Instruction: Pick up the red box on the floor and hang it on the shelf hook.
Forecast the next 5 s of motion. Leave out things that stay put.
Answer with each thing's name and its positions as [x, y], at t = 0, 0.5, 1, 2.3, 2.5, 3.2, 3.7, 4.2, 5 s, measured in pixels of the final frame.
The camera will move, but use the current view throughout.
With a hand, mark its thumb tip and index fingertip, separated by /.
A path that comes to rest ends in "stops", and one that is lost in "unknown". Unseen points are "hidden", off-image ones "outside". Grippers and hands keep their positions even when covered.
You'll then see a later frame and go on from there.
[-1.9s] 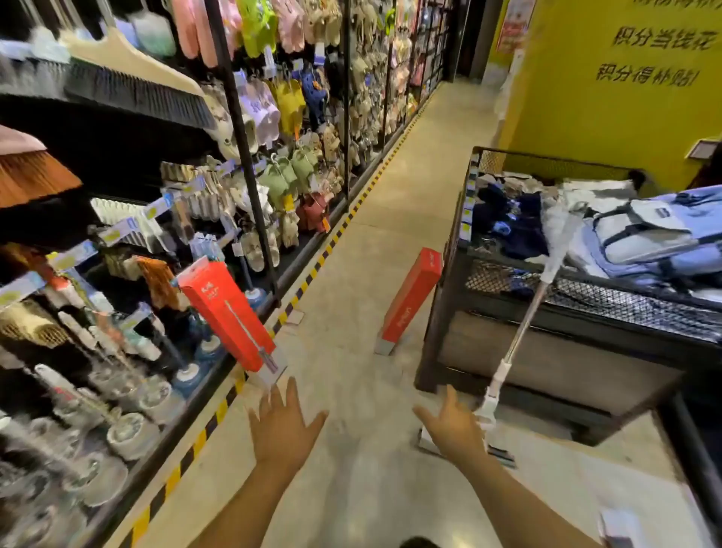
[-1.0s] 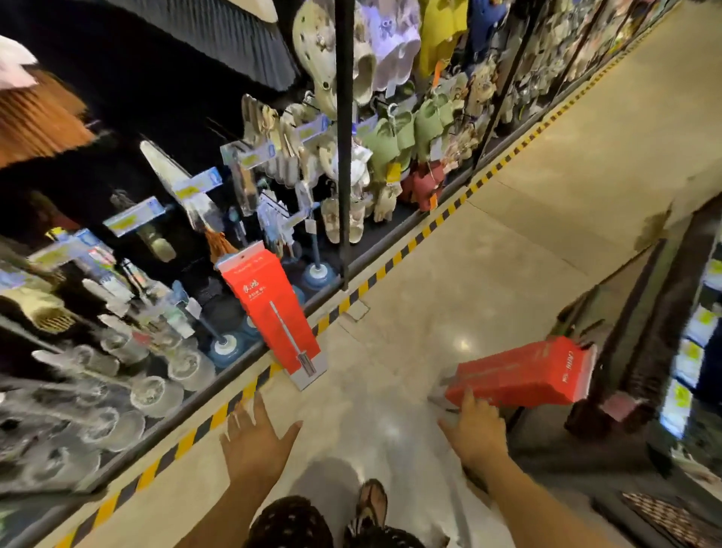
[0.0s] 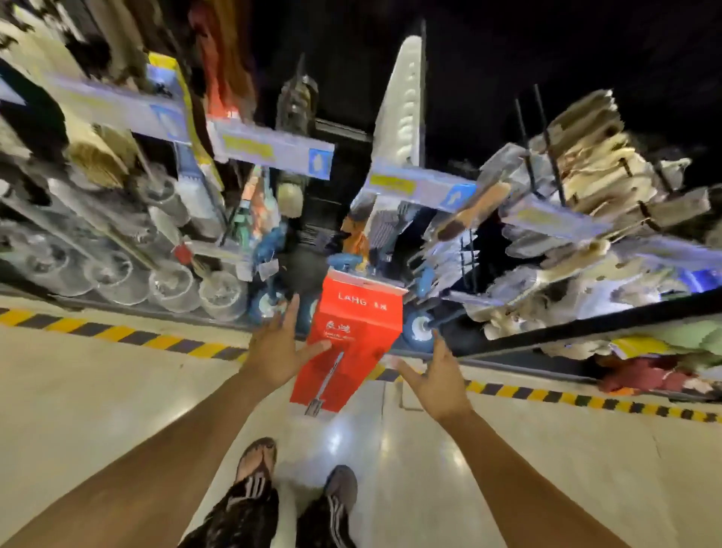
red mop box: [347, 341] [355, 334] [357, 357] outside outside hidden hidden hidden hidden
left hand: [329, 342]/[292, 292] [351, 316]/[328, 266] [332, 352]/[304, 283] unknown
right hand: [389, 360]/[433, 329] [361, 321]/[401, 287] [345, 358]/[396, 309] unknown

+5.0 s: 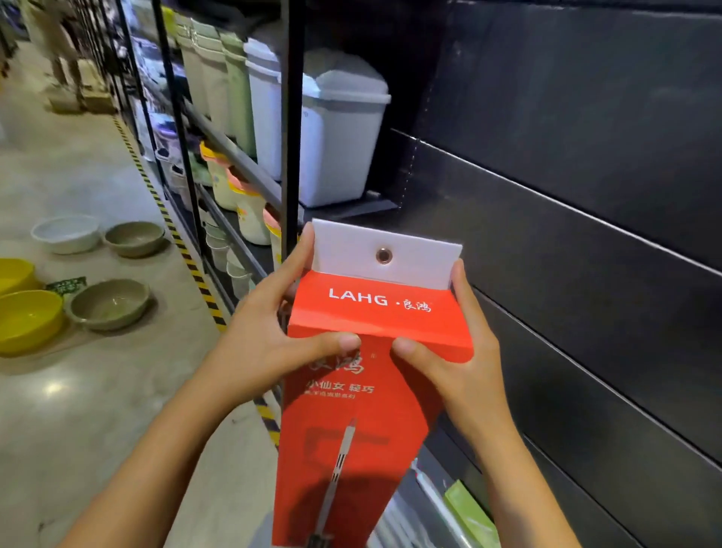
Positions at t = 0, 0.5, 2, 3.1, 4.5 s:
red mop box: [361, 390] [337, 92] outside outside outside
left hand: [357, 344]/[314, 221] [326, 37]/outside outside outside outside
right hand: [393, 347]/[454, 257] [377, 40]/[433, 2] outside outside outside

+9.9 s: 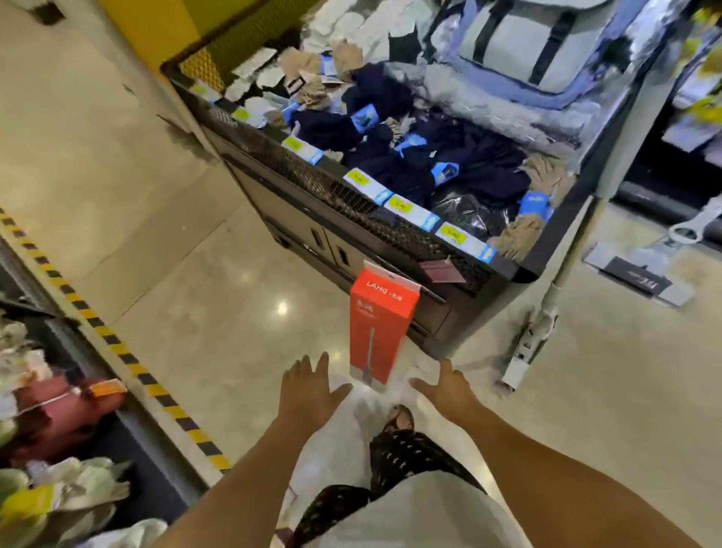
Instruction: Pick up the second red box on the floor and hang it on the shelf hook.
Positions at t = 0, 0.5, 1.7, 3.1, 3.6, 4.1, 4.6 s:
red mop box: [380, 324] [380, 324] [384, 334] outside outside outside outside
left hand: [348, 380]/[321, 347] [356, 314]/[334, 289] [366, 306]/[370, 253] outside outside unknown
right hand: [407, 379]/[440, 359] [387, 314]/[415, 309] [378, 312]/[428, 301] outside unknown

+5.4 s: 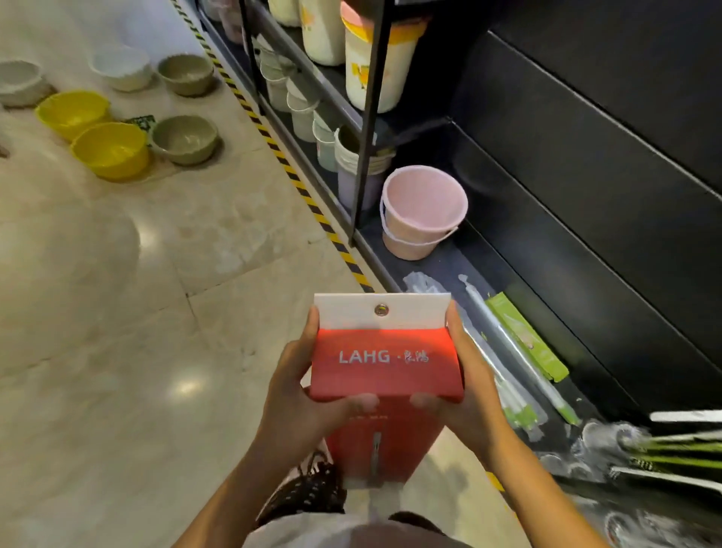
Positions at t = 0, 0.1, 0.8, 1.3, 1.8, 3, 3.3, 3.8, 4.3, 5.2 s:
red mop box: [381, 386] [374, 343] [401, 144] [424, 49] outside outside outside outside outside outside
left hand: [381, 409]/[320, 303] [368, 354]/[317, 254] [404, 86]/[375, 34] outside outside outside unknown
right hand: [401, 386]/[437, 304] [394, 331]/[441, 259] [426, 79]/[457, 66] outside outside unknown

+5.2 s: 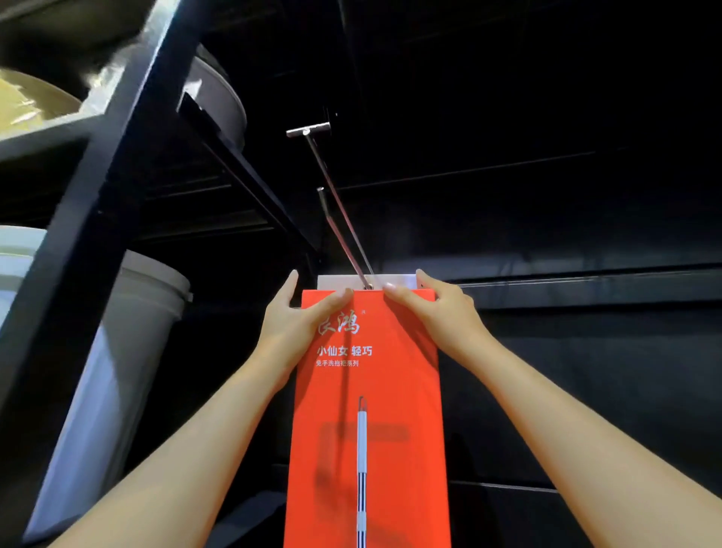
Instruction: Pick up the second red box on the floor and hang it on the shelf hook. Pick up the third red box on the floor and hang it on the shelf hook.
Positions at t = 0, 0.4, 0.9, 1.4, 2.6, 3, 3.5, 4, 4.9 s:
red mop box: [368, 416] [366, 427] [361, 430] [366, 452] outside hidden hidden hidden hidden
left hand: [349, 289]/[295, 267] [355, 302]/[312, 288] [352, 316]/[309, 294] [359, 316]/[315, 300] unknown
right hand: [381, 283]/[401, 286] [394, 305]/[408, 317] [394, 314]/[393, 320] [392, 315]/[396, 322] unknown

